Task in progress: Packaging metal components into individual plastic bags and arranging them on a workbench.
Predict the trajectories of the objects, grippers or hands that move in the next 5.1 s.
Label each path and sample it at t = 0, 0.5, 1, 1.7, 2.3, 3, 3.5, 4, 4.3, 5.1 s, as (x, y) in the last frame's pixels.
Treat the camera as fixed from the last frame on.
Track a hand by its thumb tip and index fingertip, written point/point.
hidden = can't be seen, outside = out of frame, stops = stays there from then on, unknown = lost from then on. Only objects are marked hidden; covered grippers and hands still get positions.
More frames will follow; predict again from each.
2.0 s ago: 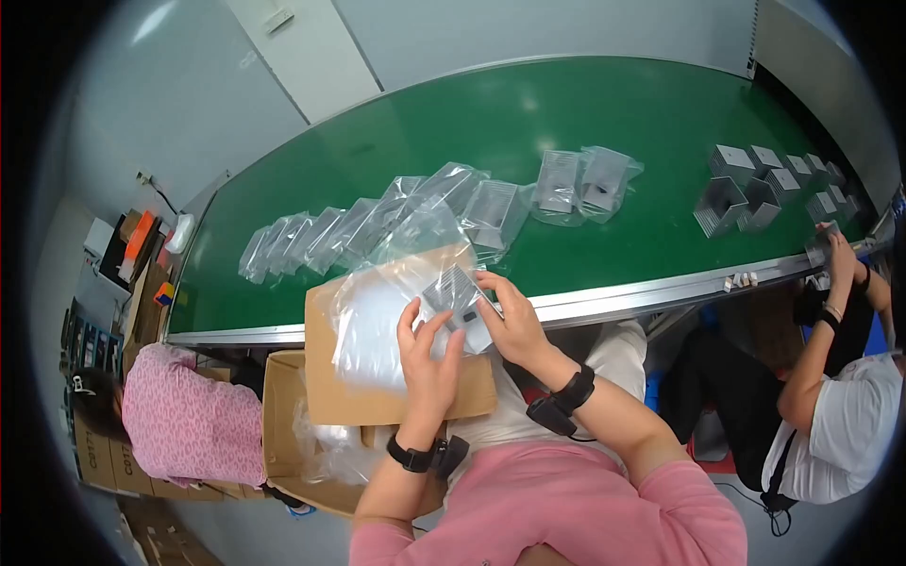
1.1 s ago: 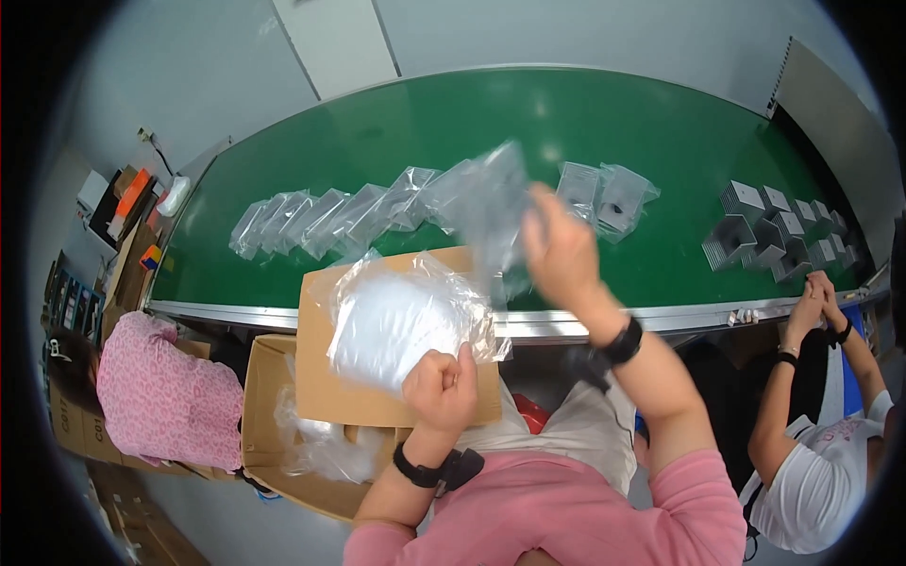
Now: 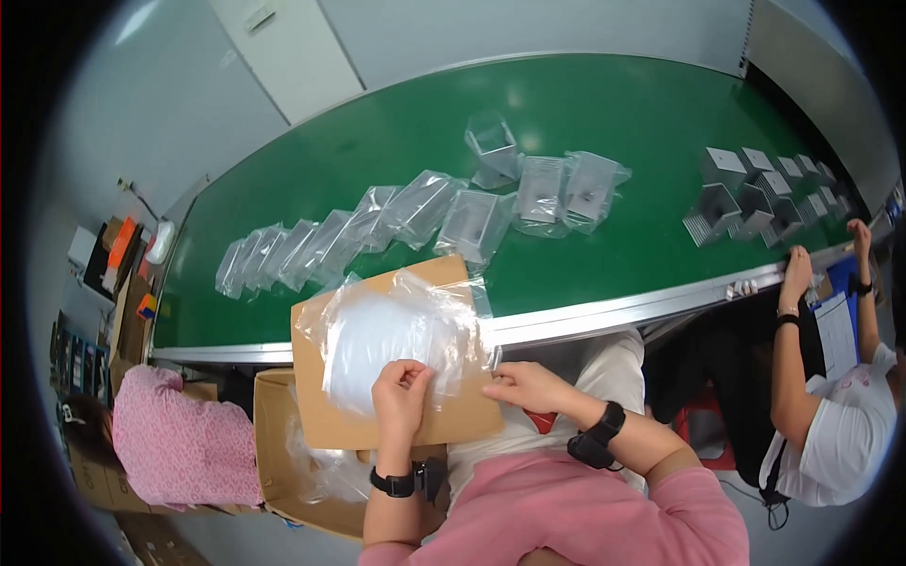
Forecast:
bagged metal component: (471, 226) (465, 226) (458, 216) stops
ribbed metal component: (711, 214) (711, 214) (711, 214) (703, 217) (476, 333) (485, 353) (482, 350) (484, 350) (482, 319) (451, 327)
clear plastic bag: hidden hidden hidden hidden hidden (394, 343) (397, 346) (417, 342) (461, 304) (453, 310)
left hand: (428, 373)/(422, 371) (427, 374)/(422, 369) (414, 377)/(411, 371) (422, 368)/(418, 359) (443, 359)/(439, 357) (442, 346)/(443, 344) (450, 351)/(448, 342) (482, 357)/(482, 349) (464, 364)/(422, 329) (436, 347)/(427, 350)
right hand: (484, 389)/(494, 389) (480, 257)/(478, 249) (471, 240)/(459, 224) (712, 195)/(708, 186) (513, 318)/(510, 308) (517, 330)/(506, 323) (512, 336)/(504, 325) (499, 337)/(486, 321) (504, 305)/(510, 301) (495, 399)/(503, 344)

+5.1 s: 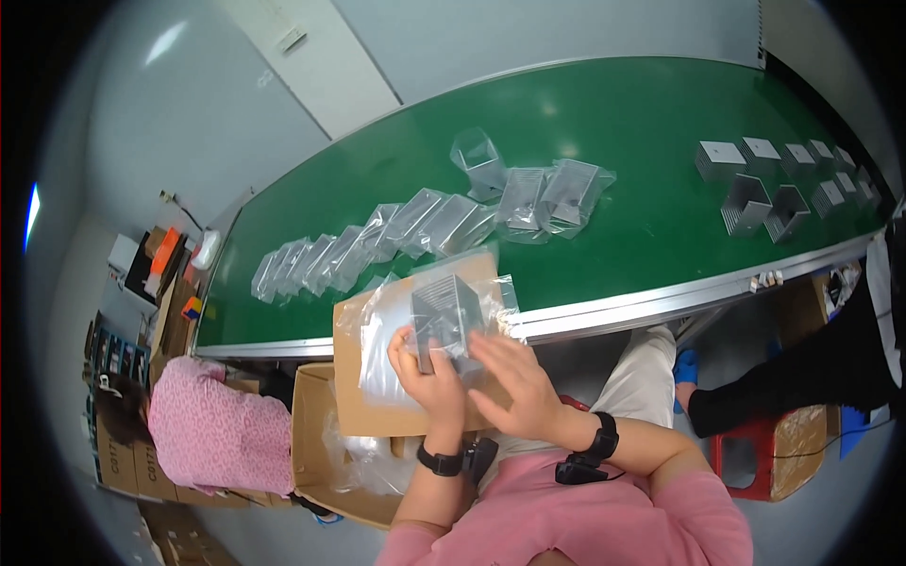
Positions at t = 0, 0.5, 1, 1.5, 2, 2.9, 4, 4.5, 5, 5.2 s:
ribbed metal component: (444, 323) (531, 313) (629, 130) (626, 184) stops
ribbed metal component: (745, 205) (745, 205) (745, 205) (744, 210) (739, 197) (497, 334) (504, 344) (506, 349) (505, 353) (507, 361)
clear plastic bag: (447, 308) (531, 313) (626, 130) (626, 184) stops
clear plastic bag: hidden hidden hidden hidden hidden (423, 339) (430, 336) (437, 338) (441, 334) (444, 331)
left hand: (430, 340)/(421, 343) (532, 368)/(536, 352) (473, 392)/(447, 373) (439, 379)/(439, 377) (459, 361)/(458, 361) (473, 360)/(470, 361) (470, 351)/(465, 352) (472, 356)/(468, 353) (472, 353)/(463, 341) (474, 342)/(469, 322)
right hand: (477, 388)/(480, 337) (561, 315)/(567, 287) (651, 128)/(655, 130) (719, 168)/(719, 172) (753, 173)/(757, 172) (535, 319)/(532, 311) (536, 333)/(530, 322) (538, 338)/(524, 324) (538, 344)/(516, 326) (538, 348)/(511, 328)

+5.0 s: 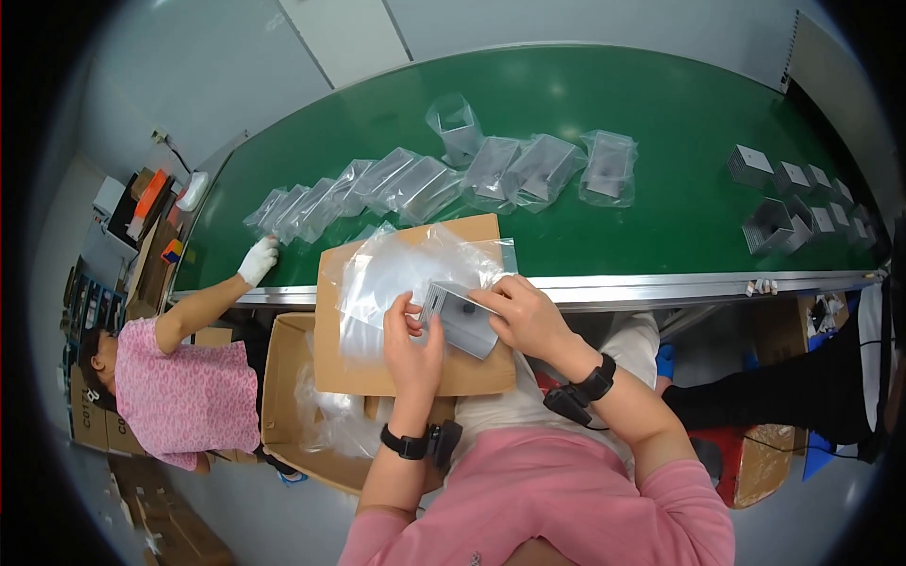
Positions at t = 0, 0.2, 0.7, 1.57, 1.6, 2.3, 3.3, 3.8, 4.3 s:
ribbed metal component: (460, 320) (460, 328) (456, 312) (482, 287) (480, 288) (456, 285) (567, 102) (552, 116) (552, 116)
ribbed metal component: hidden hidden hidden (720, 180) (720, 180) (720, 180) (720, 180) (720, 180) (689, 168)
clear plastic bag: (399, 293) (401, 290) (422, 277) (471, 247) (469, 247) (461, 272) (564, 102) (552, 114) (552, 114)
left hand: (428, 316)/(420, 303) (431, 305)/(427, 284) (438, 309)/(428, 292) (498, 328)/(438, 285) (496, 325)/(433, 283) (422, 301)/(408, 287) (488, 345)/(467, 313) (453, 337)/(447, 331) (467, 314)/(459, 309)
right hand: (495, 314)/(474, 294) (494, 319)/(468, 295) (490, 320)/(468, 283) (509, 289)/(502, 257) (509, 289)/(503, 258) (480, 381)/(476, 321) (585, 99)/(587, 92) (661, 121)/(661, 122) (712, 159)/(716, 157)

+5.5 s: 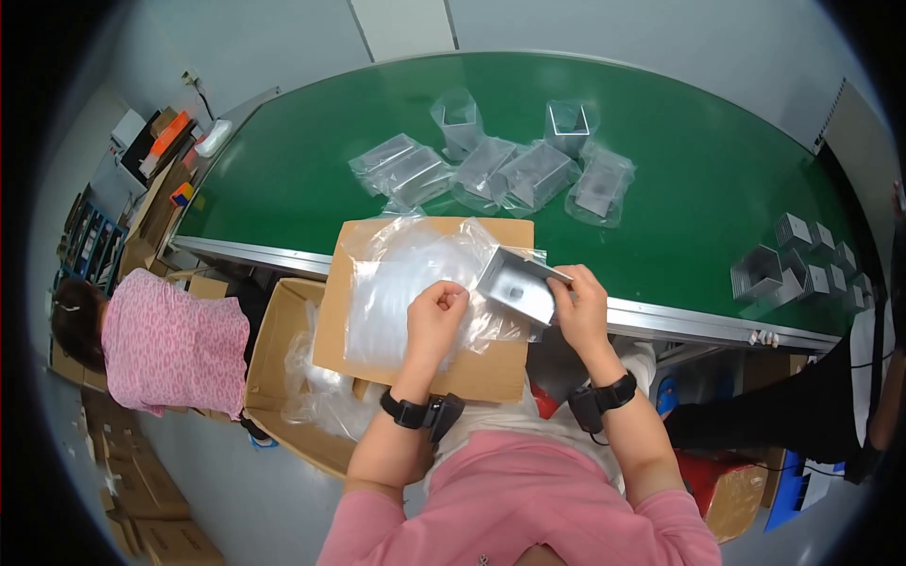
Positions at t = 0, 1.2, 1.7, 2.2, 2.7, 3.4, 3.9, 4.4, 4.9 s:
ribbed metal component: (521, 286) (527, 287) (525, 287) (545, 267) (525, 290) (541, 274) (546, 280) (562, 275) (561, 278)
clear plastic bag: (408, 297) (466, 271) (491, 253) (543, 232) (526, 269) (544, 262) (552, 268) (571, 264) (568, 266)
left hand: (462, 297)/(460, 296) (505, 291)/(508, 281) (502, 283)/(505, 271) (551, 312)/(510, 250) (487, 280)/(494, 257) (505, 271)/(510, 246) (507, 277)/(517, 249) (526, 271)/(530, 240) (529, 273)/(529, 248)
right hand: (553, 281)/(555, 273) (554, 293)/(551, 267) (540, 286)/(534, 252) (570, 268)/(578, 248) (570, 270)/(574, 258) (599, 282)/(605, 260) (598, 279)/(598, 272) (588, 301)/(588, 295) (595, 303)/(596, 297)

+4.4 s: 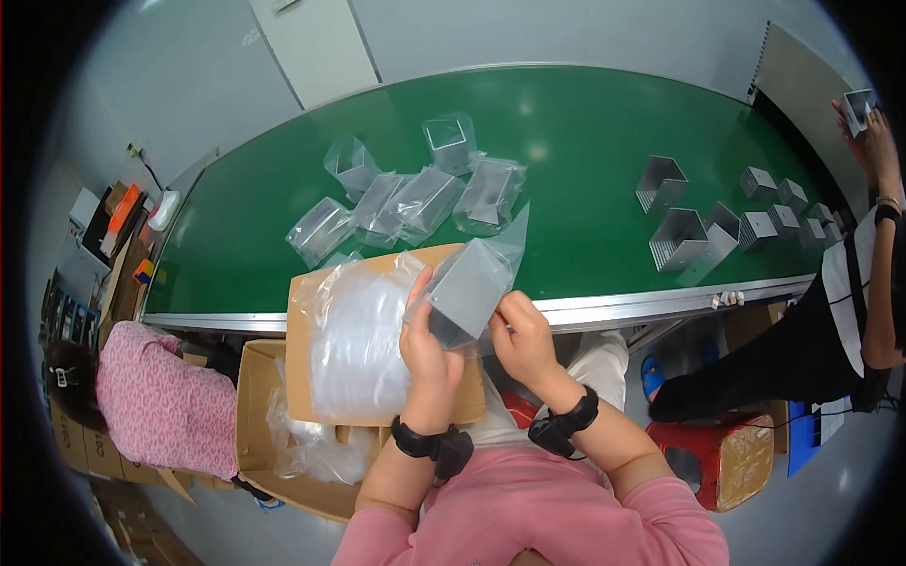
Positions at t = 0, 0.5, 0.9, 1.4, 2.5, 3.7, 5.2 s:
ribbed metal component: (467, 293) (470, 294) (464, 292) (473, 281) (560, 136) (509, 166) (509, 166)
ribbed metal component: (678, 239) (678, 239) (678, 239) (678, 239) hidden (657, 243) (455, 320)
clear plastic bag: (476, 280) (477, 281) (476, 278) (485, 269) (555, 136) (509, 166) (509, 166)
clear plastic bag: hidden hidden hidden hidden hidden (380, 329) (426, 297)
left hand: (426, 297)/(430, 267) (433, 298)/(433, 273) (422, 301)/(432, 287) (433, 285)/(426, 268) (426, 348)/(403, 325) (419, 340)/(416, 335) (452, 346)/(425, 321)
right hand: (496, 313)/(495, 307) (505, 313)/(504, 307) (477, 334)/(472, 323) (459, 360)/(490, 290) (588, 136)/(598, 144) (664, 217)/(665, 205) (475, 310)/(469, 290)

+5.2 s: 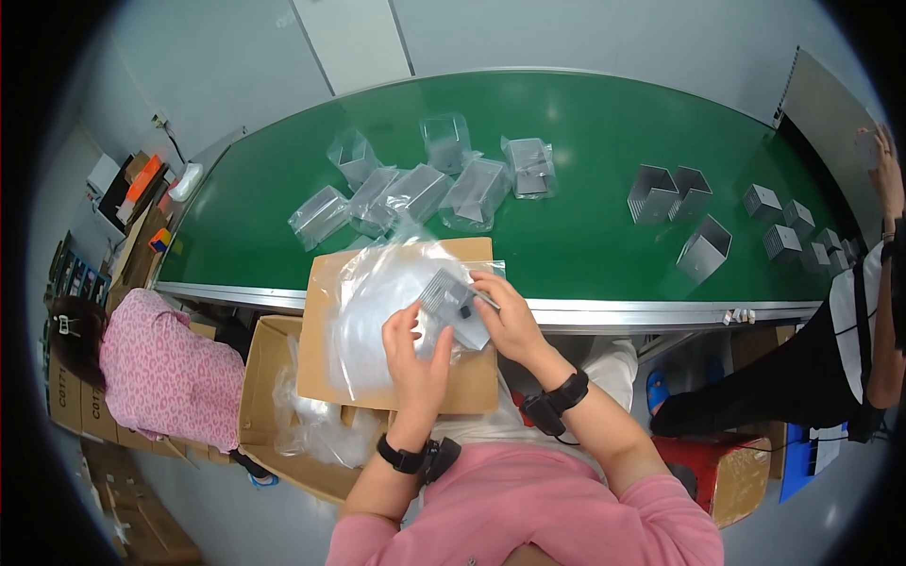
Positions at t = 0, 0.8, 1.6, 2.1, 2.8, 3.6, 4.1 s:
ribbed metal component: (456, 307) (487, 302) (562, 177) stops
ribbed metal component: (651, 195) (651, 195) (651, 195) (646, 203) (507, 304) (495, 326) (490, 333)
clear plastic bag: (430, 283) (485, 302) (562, 177) stops
left hand: (451, 334)/(427, 307) (487, 329)/(472, 354) (430, 348)/(418, 342) (427, 338)/(425, 334) (460, 331)/(450, 324) (451, 321)/(452, 316) (456, 320)/(454, 314)
right hand: (477, 301)/(473, 281) (516, 304)/(524, 277) (585, 190)/(596, 171) (656, 182)/(653, 177) (531, 295)/(533, 285) (522, 318)/(520, 305) (517, 329)/(508, 310)

